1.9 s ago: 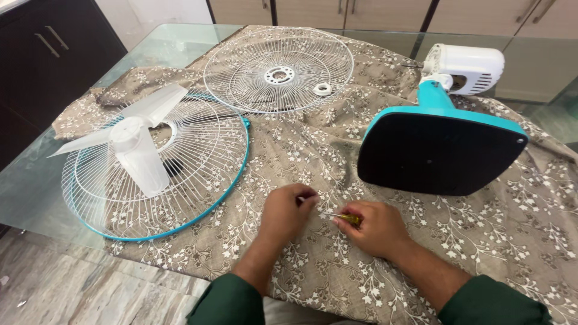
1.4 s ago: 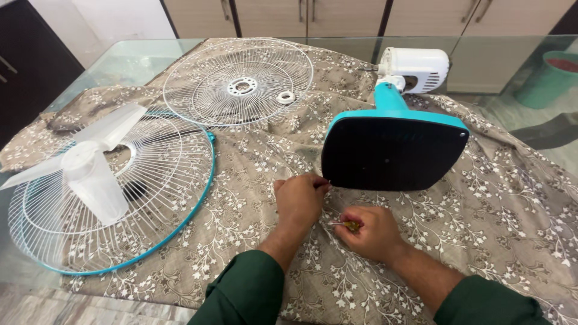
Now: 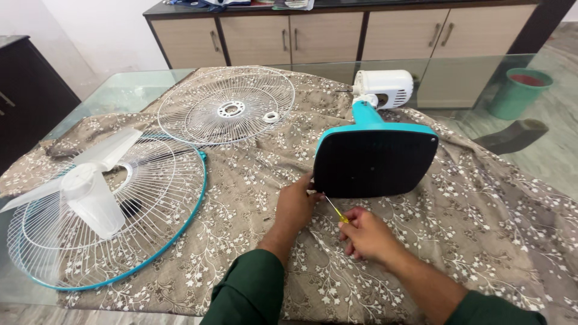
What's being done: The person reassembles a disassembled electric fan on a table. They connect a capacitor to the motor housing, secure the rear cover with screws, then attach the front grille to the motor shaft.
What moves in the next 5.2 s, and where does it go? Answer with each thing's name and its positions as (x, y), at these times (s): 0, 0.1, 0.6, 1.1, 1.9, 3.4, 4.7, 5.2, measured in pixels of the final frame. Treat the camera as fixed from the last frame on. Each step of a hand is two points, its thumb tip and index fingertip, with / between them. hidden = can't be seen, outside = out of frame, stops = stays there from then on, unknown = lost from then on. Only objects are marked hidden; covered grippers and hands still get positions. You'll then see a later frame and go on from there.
yellow screwdriver: (340, 215) (340, 215) (336, 212) (337, 212) (334, 220) (336, 228) (330, 209) (329, 207)
right hand: (341, 225)/(343, 222) (339, 223)/(339, 222) (337, 217)/(335, 221) (340, 217)/(336, 222) (335, 209)/(328, 222) (333, 211)/(327, 220) (331, 210)/(327, 218) (326, 207)/(329, 217)

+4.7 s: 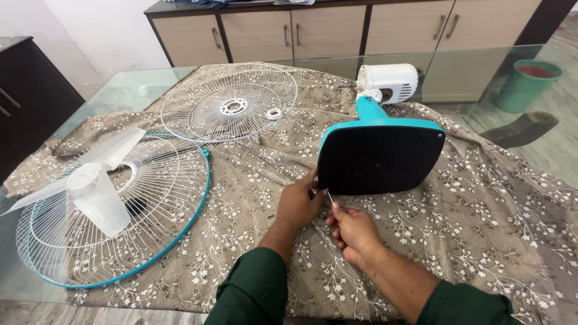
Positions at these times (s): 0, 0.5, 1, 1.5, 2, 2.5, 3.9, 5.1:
yellow screwdriver: (335, 206) (334, 204) (336, 220) (289, 214) (283, 213) (334, 207) (433, 185) (397, 192)
teal fan body with white motor: (379, 129) (379, 129) (379, 129) (379, 129) (379, 129) (379, 129) (381, 132) (356, 127)
left hand: (325, 192)/(318, 166) (325, 192)/(319, 165) (318, 192)/(314, 160) (244, 211)/(242, 197) (242, 216)/(238, 208) (262, 211)/(254, 197) (334, 190)/(323, 175) (311, 180)/(290, 161)
right hand: (335, 207)/(332, 214) (331, 204)/(333, 213) (334, 203)/(329, 216) (285, 221)/(288, 210) (282, 220)/(287, 214) (321, 213)/(326, 206) (409, 194)/(419, 195) (387, 199)/(406, 185)

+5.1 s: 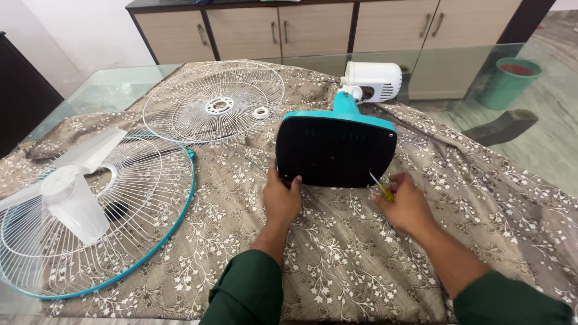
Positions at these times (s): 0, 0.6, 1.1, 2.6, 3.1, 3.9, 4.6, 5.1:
yellow screwdriver: (383, 189) (375, 202) (379, 202) (380, 208) (384, 215) (393, 200) (393, 188) (392, 189)
left hand: (299, 178)/(276, 160) (354, 192)/(350, 178) (354, 196)/(358, 183) (354, 196)/(361, 181) (299, 159)/(263, 150) (306, 169)/(296, 158) stops
right hand: (374, 196)/(392, 182) (374, 210)/(378, 204) (372, 207)/(381, 206) (382, 193)/(374, 198) (381, 197)/(373, 201) (392, 188)/(384, 196) (388, 191)/(392, 195) (385, 191)/(391, 195)

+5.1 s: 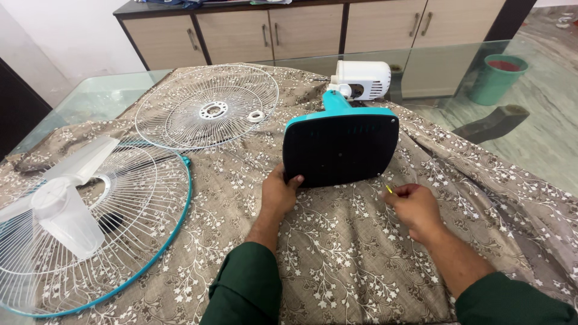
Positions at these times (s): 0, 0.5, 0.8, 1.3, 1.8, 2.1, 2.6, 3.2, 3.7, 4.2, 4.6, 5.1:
yellow screwdriver: (389, 190) (390, 189) (392, 192) (393, 193) (394, 190) (392, 188) (393, 188) (393, 188) (393, 188) (317, 217) (250, 206) (202, 180)
left hand: (303, 176)/(295, 164) (303, 177)/(296, 163) (304, 177)/(296, 165) (304, 177)/(297, 166) (306, 177)/(297, 164) (305, 177)/(297, 165) (305, 178)/(297, 166) (305, 177)/(297, 165) (306, 178)/(297, 167) (301, 201)/(295, 190) (228, 216)/(233, 213) (218, 201)/(209, 189)
right hand: (383, 192)/(389, 196) (384, 192)/(391, 195) (392, 185)/(387, 198) (394, 185)/(387, 199) (392, 185)/(389, 198) (388, 192)/(392, 196) (387, 190)/(392, 196) (387, 191)/(393, 196) (398, 185)/(391, 200) (327, 216)/(328, 223) (284, 229)/(290, 206) (293, 237)/(297, 220)

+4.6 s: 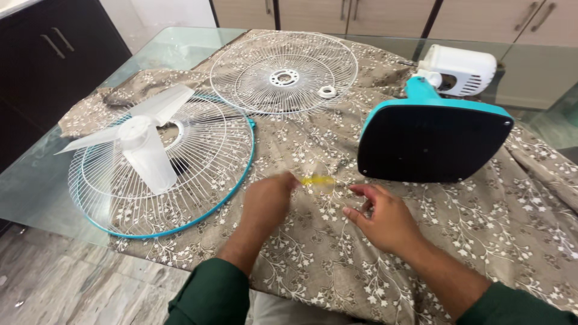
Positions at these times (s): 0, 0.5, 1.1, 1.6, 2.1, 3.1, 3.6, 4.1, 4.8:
yellow screwdriver: (314, 181) (271, 144) (262, 159) stops
teal fan body with white motor: (433, 116) (433, 116) (436, 116) (517, 124) (541, 136) (521, 136) (525, 139) (556, 148) (542, 178)
left hand: (292, 184)/(297, 183) (283, 168)/(277, 155) (381, 158)/(372, 135) (489, 189)/(460, 164) (547, 229)/(517, 194) (313, 142)/(326, 140) (312, 144)/(325, 141) (335, 137)/(352, 144) (364, 129)/(381, 134)
right hand: (345, 211)/(354, 190) (352, 221)/(356, 206) (397, 214)/(405, 202) (415, 241)/(423, 214) (439, 258)/(448, 236) (540, 119)/(496, 125) (551, 131)/(521, 125) outside/(542, 128) (561, 170)/(522, 166)

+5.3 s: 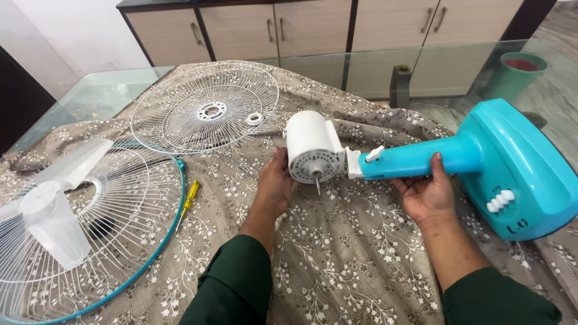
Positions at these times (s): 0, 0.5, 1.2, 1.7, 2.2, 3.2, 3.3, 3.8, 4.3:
teal fan body with white motor: (426, 160) (427, 154) (427, 154) (427, 154) (427, 154) (427, 154) (427, 154) (427, 154) (442, 152)
white wire fan grille: (211, 111) (211, 111) (217, 109) (245, 75) (302, 138) (254, 132) (260, 130) (335, 101) (346, 110)
white plastic ring nut: (255, 118) (255, 118) (259, 121) (286, 151) hidden hidden hidden (571, 246) (571, 246)
left hand: (275, 148)/(291, 149) (196, 144)/(208, 156) (200, 147)/(206, 150) (197, 170)/(205, 168) (241, 233)/(241, 217) (222, 240)/(220, 225) (226, 239)/(224, 224) (294, 218)/(280, 197) (324, 174)/(316, 150)
right hand: (440, 155)/(418, 152) (356, 190)/(358, 197) (327, 221)/(339, 220) (326, 224)/(340, 213) (303, 277)/(320, 251) (532, 224)/(558, 215) (568, 221)/(568, 229) (394, 208)/(385, 176) (420, 219)/(391, 186)

